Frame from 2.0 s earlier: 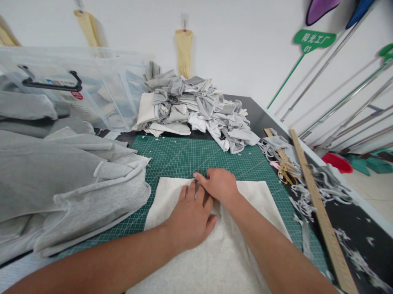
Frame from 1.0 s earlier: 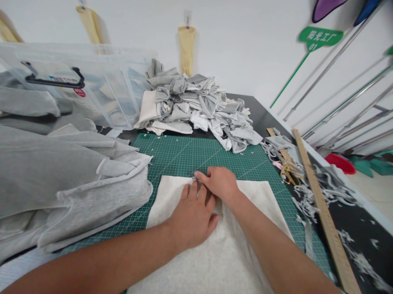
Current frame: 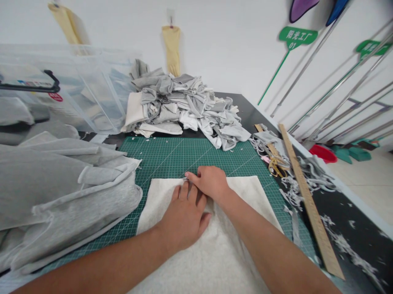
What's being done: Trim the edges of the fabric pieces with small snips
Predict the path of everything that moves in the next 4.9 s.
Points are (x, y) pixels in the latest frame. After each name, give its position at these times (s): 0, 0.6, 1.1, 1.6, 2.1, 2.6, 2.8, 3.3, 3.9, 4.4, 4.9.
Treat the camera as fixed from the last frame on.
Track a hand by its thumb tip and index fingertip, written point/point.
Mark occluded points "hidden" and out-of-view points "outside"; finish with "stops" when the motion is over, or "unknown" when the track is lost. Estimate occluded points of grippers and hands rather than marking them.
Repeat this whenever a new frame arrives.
small thread snips: (189, 180) (190, 180) (188, 180) (188, 181) (187, 180) (187, 180) (187, 180) (188, 180) (188, 179) (194, 178) (206, 181)
off-white fabric piece: (209, 238) (209, 238) (209, 239) (208, 238) (208, 238) (208, 238) (207, 237) (207, 237) (207, 238) (210, 237) (223, 234)
left hand: (209, 214)/(207, 192) (206, 212)/(203, 193) (205, 214)/(203, 193) (208, 215)/(203, 192) (207, 214)/(203, 192) (207, 215)/(203, 192) (208, 215)/(203, 192) (207, 215)/(203, 192) (207, 214)/(203, 192) (211, 211)/(208, 189) (216, 219)/(213, 196)
right hand: (187, 173)/(199, 177) (189, 172)/(200, 177) (187, 173)/(199, 177) (187, 173)/(199, 178) (185, 173)/(199, 177) (186, 173)/(199, 177) (186, 173)/(199, 177) (186, 173)/(199, 177) (187, 173)/(199, 177) (193, 171)/(205, 177) (205, 175)/(215, 181)

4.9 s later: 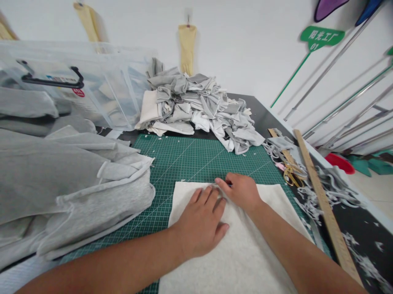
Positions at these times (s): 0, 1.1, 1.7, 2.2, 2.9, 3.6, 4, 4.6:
off-white fabric piece: (238, 242) (242, 247) stops

